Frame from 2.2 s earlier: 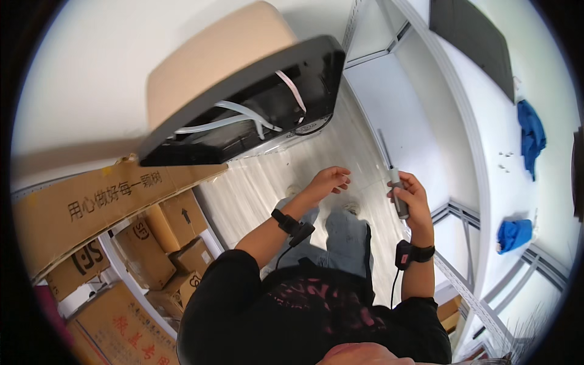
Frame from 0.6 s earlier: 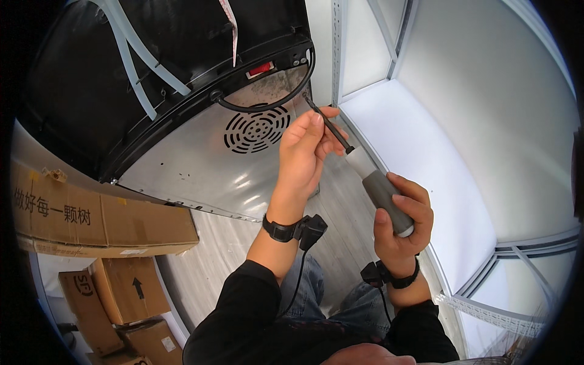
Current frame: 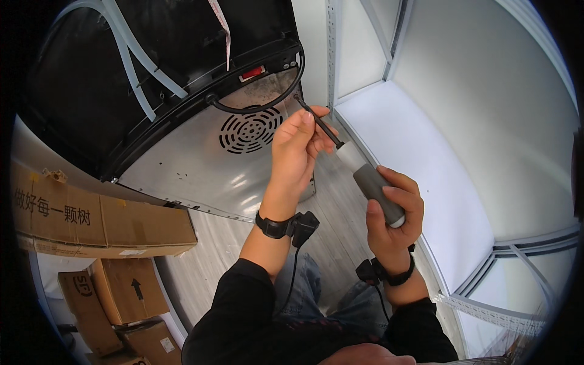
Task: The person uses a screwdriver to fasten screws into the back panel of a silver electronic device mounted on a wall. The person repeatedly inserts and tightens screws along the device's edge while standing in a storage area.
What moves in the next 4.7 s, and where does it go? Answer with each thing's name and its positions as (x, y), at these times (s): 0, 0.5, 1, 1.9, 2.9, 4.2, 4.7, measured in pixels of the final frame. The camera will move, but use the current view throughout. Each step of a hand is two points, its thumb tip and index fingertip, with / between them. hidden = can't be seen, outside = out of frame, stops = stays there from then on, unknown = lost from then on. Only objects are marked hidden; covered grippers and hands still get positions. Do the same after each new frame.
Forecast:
grey-handled screwdriver: (352, 158) (340, 160) (348, 157) (349, 159) (335, 169) (355, 172) (427, 181)
left hand: (307, 111)/(326, 111) (313, 126)/(330, 131) (313, 120)/(333, 125) (317, 109)/(335, 115) (309, 112)/(318, 101) (300, 99)/(324, 99) (398, 140)/(402, 142)
right hand: (368, 200)/(387, 189) (358, 213)/(354, 212) (359, 204)/(396, 190) (362, 206)/(392, 181) (340, 211)/(344, 177) (360, 211)/(374, 184) (439, 193)/(436, 184)

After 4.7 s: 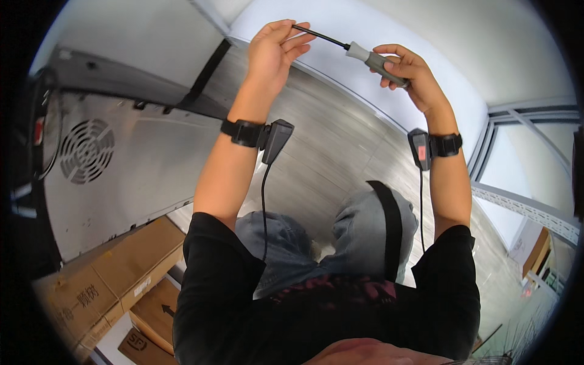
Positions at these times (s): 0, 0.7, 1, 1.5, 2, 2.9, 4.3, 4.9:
grey-handled screwdriver: (359, 53) (397, 111) (399, 106) (352, 62) (293, 85) (278, 90) (269, 97) (283, 83)
left hand: (286, 22)/(294, 23) (366, 76)/(365, 74) (366, 74)/(365, 70) (285, 40)/(303, 38) (222, 55)/(240, 46) (217, 53)/(229, 37) (231, 55)/(242, 41) (235, 49)/(247, 40)
right hand: (384, 63)/(376, 53) (401, 120)/(401, 119) (403, 116)/(403, 114) (380, 77)/(370, 63) (325, 119)/(323, 90) (302, 129)/(304, 104) (290, 151)/(298, 108) (313, 118)/(336, 87)

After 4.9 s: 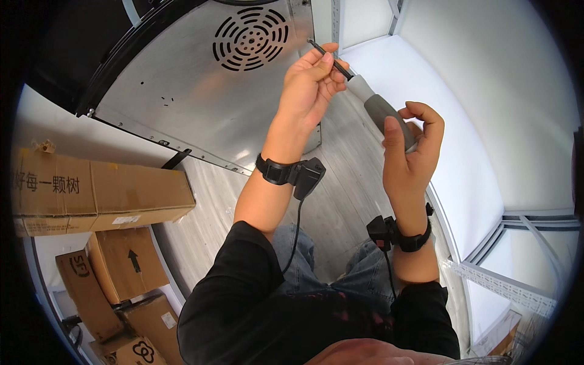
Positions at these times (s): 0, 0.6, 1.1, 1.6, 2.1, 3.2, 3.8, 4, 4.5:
grey-handled screwdriver: (361, 90) (359, 98) (345, 105) (343, 108) (348, 111) (432, 158) (443, 175) (444, 171) (412, 132)
left hand: (328, 50)/(338, 48) (327, 53)/(335, 51) (321, 52)/(330, 51) (316, 53)/(328, 49) (313, 53)/(330, 48) (420, 119)/(422, 122) (421, 149)/(419, 146) (421, 151)/(420, 147) (386, 113)/(391, 115)
right hand: (380, 125)/(406, 104) (368, 135)/(385, 106) (351, 143)/(362, 113) (352, 138)/(348, 118) (357, 142)/(357, 120) (444, 170)/(435, 166) (445, 182)/(442, 186) (446, 178)/(443, 182) (418, 143)/(411, 141)

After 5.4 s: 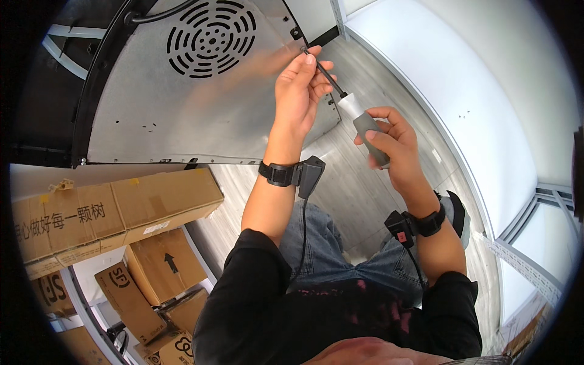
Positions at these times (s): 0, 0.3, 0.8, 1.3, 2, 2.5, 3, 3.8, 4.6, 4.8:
grey-handled screwdriver: (351, 107) (349, 106) (349, 102) (348, 103) (347, 103) (347, 106) (346, 109) (423, 115) (480, 142) (477, 142)
left hand: (308, 56)/(320, 51) (307, 57)/(318, 50) (314, 59)/(321, 54) (313, 57)/(321, 50) (319, 62)/(320, 54) (314, 59)/(318, 54) (310, 62)/(316, 52) (373, 64)/(383, 66) (446, 118)/(446, 116) (446, 119)/(445, 116)
right hand: (369, 130)/(365, 115) (367, 129)/(362, 115) (360, 137)/(369, 110) (363, 143)/(372, 104) (360, 147)/(376, 105) (358, 145)/(368, 112) (366, 142)/(360, 119) (441, 129)/(433, 124) (486, 156)/(485, 156) (483, 155)/(483, 156)

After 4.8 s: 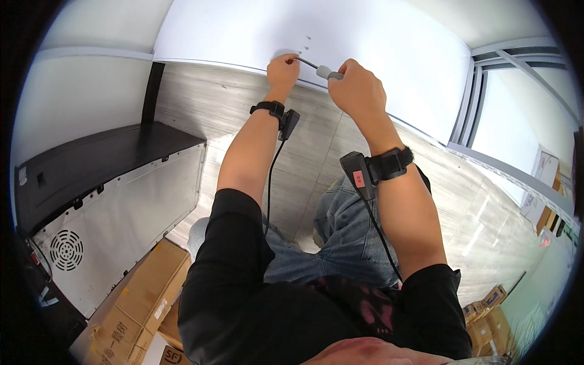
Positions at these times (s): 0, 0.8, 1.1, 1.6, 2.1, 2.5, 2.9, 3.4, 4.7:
grey-handled screwdriver: (324, 72) (177, 160) (169, 180) (201, 170) (203, 170) (199, 170) stops
left hand: (296, 61)/(295, 57) (138, 159)/(146, 144) (136, 171)/(141, 160) (173, 163)/(178, 157) (170, 155)/(175, 147) stops
right hand: (342, 83)/(346, 82) (188, 173)/(192, 156) (180, 201)/(184, 181) (205, 180)/(211, 169) (214, 179)/(214, 167) (212, 179)/(211, 169) (210, 181)/(209, 171) (210, 182)/(211, 165) (216, 184)/(218, 167)

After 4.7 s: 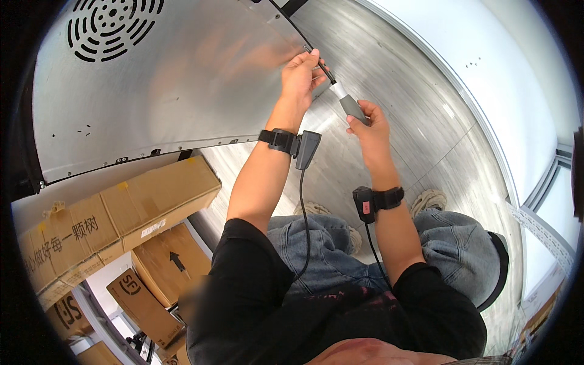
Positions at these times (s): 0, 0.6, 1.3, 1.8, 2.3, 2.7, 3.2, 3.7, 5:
left hand: (316, 52)/(319, 55) (306, 53)/(316, 51) (302, 52)/(316, 49) (304, 52)/(315, 49) (312, 51)/(317, 50) (311, 53)/(316, 52) (305, 49)/(317, 50) stops

